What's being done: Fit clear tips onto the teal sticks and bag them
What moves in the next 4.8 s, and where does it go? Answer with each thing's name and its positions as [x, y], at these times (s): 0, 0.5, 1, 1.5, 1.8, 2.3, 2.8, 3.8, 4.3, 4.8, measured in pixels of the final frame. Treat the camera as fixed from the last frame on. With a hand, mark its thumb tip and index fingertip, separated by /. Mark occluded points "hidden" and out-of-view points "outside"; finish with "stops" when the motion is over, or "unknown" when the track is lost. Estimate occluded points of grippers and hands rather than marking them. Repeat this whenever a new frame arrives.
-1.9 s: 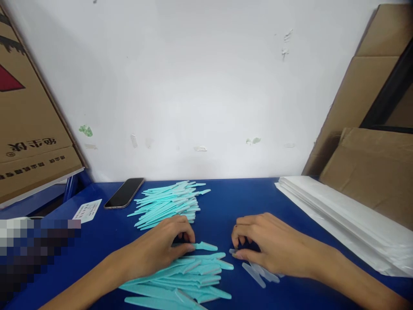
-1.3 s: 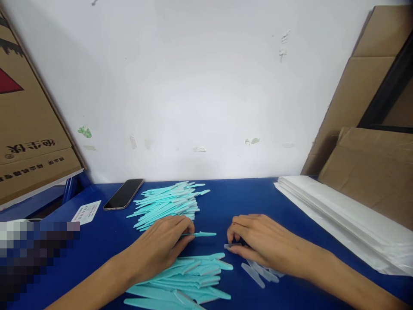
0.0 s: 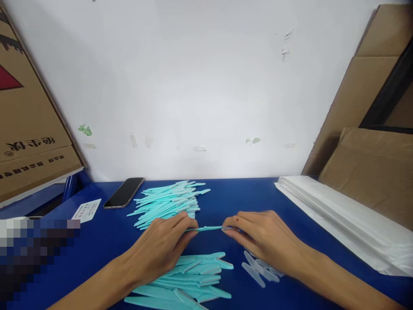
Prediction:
teal stick: [192, 230] [193, 231] [199, 245] [200, 249] [193, 229] [163, 199] hidden hidden hidden hidden
clear plastic tip: [229, 229] [227, 231] [220, 245] [218, 250] [215, 229] hidden hidden hidden hidden hidden
teal stick: hidden hidden hidden hidden hidden [155, 272] [155, 272] [163, 252] [172, 229] [183, 231]
clear plastic tip: hidden hidden hidden hidden hidden hidden hidden [245, 248] [236, 231] [223, 232]
left hand: [193, 231]/[197, 232] [194, 233]/[197, 234] [201, 246]/[206, 245] [201, 249]/[207, 247] [195, 230]/[202, 228] [168, 200]/[172, 198] [189, 234]/[190, 236] [195, 238]/[189, 249] [191, 222]/[199, 219] [195, 233]/[207, 228]
right hand: [229, 231]/[225, 230] [228, 234]/[224, 232] [223, 251]/[216, 244] [223, 255]/[217, 249] [221, 239]/[214, 229] [233, 228]/[223, 225] [234, 230]/[229, 232] [241, 259]/[243, 248] [231, 229]/[231, 229] [223, 231]/[225, 233]

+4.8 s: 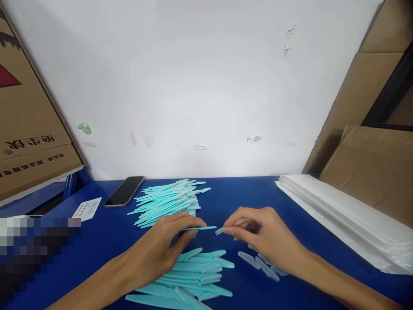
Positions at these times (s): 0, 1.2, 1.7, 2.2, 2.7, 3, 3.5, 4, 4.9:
teal stick: [184, 229] [193, 248] [155, 194] hidden hidden hidden hidden hidden hidden
clear plastic tip: [224, 230] [219, 245] hidden hidden hidden hidden hidden hidden hidden
teal stick: [176, 258] [176, 258] [176, 258] [176, 258] [176, 258] [169, 257] [174, 224] [182, 227] [193, 237]
clear plastic tip: [249, 259] [249, 259] [249, 259] [249, 259] [249, 259] [247, 259] [232, 228] [231, 230] [221, 236]
left hand: [196, 231]/[208, 227] [201, 251]/[218, 239] [165, 190]/[171, 186] [172, 199]/[178, 195] [180, 263]/[179, 256] [180, 252]/[175, 256] [186, 220]/[188, 223] [193, 226]/[197, 225] [197, 237]/[206, 233]
right hand: [224, 229]/[226, 232] [220, 247]/[218, 248] [237, 229]/[227, 207] [234, 232]/[223, 214] [249, 255]/[248, 242] [246, 259]/[242, 254] [233, 229]/[225, 225] [233, 228]/[226, 228] [226, 242]/[217, 236]

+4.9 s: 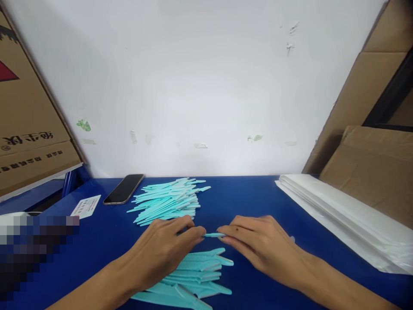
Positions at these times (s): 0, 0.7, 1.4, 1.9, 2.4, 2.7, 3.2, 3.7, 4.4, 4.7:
teal stick: [194, 236] [198, 247] [156, 193] hidden hidden hidden hidden hidden hidden hidden
clear plastic tip: [221, 235] [220, 247] hidden hidden hidden hidden hidden hidden hidden hidden
teal stick: [191, 262] [191, 262] [191, 262] [191, 262] [191, 262] [191, 262] [190, 263] [192, 227] [189, 213] [191, 214]
clear plastic tip: hidden hidden hidden hidden [256, 244] [246, 241] [231, 229] [230, 222] [233, 211] [232, 213]
left hand: [197, 236]/[206, 232] [202, 250]/[212, 242] [164, 189]/[167, 186] [168, 193]/[173, 189] [191, 251]/[193, 246] [194, 249]/[192, 254] [195, 254]/[194, 260] [191, 223]/[191, 232] [186, 209]/[188, 218] [187, 210]/[189, 219]
right hand: [226, 241]/[217, 235] [222, 250]/[214, 247] [237, 224]/[224, 217] [236, 223]/[223, 218] [264, 244]/[257, 236] [246, 240]/[249, 243] [233, 228]/[232, 229] [234, 222]/[227, 221] [238, 211]/[230, 212] [237, 213]/[229, 213]

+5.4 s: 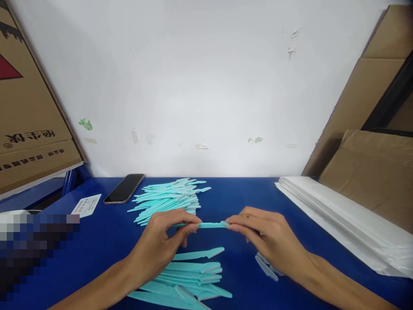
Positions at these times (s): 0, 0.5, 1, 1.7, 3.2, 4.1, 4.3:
teal stick: [196, 225] [193, 221] [153, 194] hidden hidden hidden hidden
teal stick: [190, 255] [190, 255] [190, 255] [190, 255] [189, 232] [187, 233] [177, 223]
clear plastic tip: hidden hidden hidden hidden [219, 232] [212, 231] [198, 218]
left hand: [198, 222]/[202, 227] [185, 217]/[199, 217] [159, 188]/[164, 189] [188, 230]/[191, 228] [198, 231]/[201, 236] [188, 229]/[190, 236] [179, 221]/[180, 225]
right hand: [234, 226]/[224, 224] [231, 229]/[222, 219] [241, 221]/[228, 212] [255, 215]/[254, 213] [228, 234]/[217, 227] [232, 224]/[221, 219] [243, 208]/[235, 207]

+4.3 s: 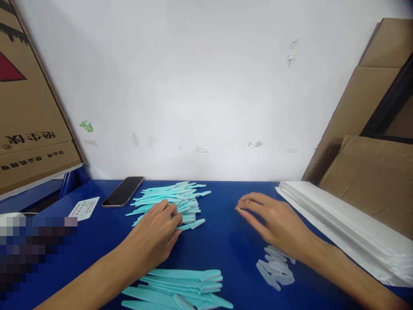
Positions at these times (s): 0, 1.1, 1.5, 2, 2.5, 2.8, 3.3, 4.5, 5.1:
teal stick: [184, 272] [184, 255] [186, 239] [192, 239] [196, 257] [197, 250] [187, 233] stops
clear plastic tip: hidden [251, 230] [235, 231] [231, 234] [224, 256] [224, 250] [210, 232] stops
teal stick: hidden [187, 272] [187, 272] [187, 272] [187, 272] [187, 272] [187, 272] [191, 228] [198, 241]
clear plastic tip: hidden [268, 243] hidden hidden hidden hidden [268, 243] [232, 231] [224, 241]
left hand: [178, 226]/[179, 230] [197, 248]/[189, 259] [196, 239]/[200, 240] [201, 241]/[211, 240] [206, 258]/[216, 266] [205, 253]/[216, 255] [189, 234]/[196, 235] [192, 228]/[193, 232] [200, 240]/[202, 244]
right hand: [244, 213]/[236, 212] [252, 230]/[252, 233] [236, 233]/[228, 232] [233, 238]/[229, 234] [232, 257]/[232, 268] [227, 254]/[233, 260] [268, 242]/[263, 232] [240, 233]/[227, 230] [231, 244]/[216, 228]

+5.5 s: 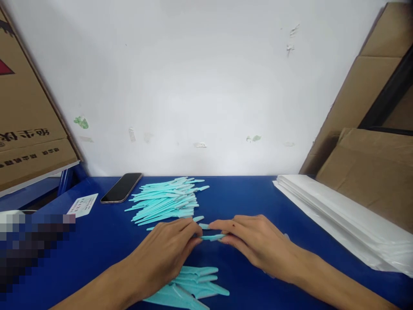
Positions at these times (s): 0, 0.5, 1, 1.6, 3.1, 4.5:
teal stick: [194, 238] [182, 226] [184, 234] hidden hidden hidden
clear plastic tip: [218, 237] [205, 221] [204, 230] [204, 230] [204, 230] hidden
teal stick: [185, 270] [185, 270] [183, 269] [187, 231] [184, 243] hidden
clear plastic tip: hidden [266, 250] [255, 248] [228, 229] [206, 238] [206, 239]
teal stick: hidden hidden hidden [184, 263] [184, 263] [186, 233]
clear plastic tip: hidden [263, 267] [263, 267] [263, 267] [263, 267] [227, 224]
left hand: [197, 237]/[201, 241] [186, 226]/[189, 227] [194, 271]/[191, 264] [195, 230]/[193, 239] [192, 236]/[199, 238] [196, 234]/[203, 228]
right hand: [225, 240]/[210, 227] [260, 243]/[255, 234] [253, 247]/[255, 247] [229, 231]/[219, 231] [247, 233]/[242, 228] [231, 227]/[225, 225]

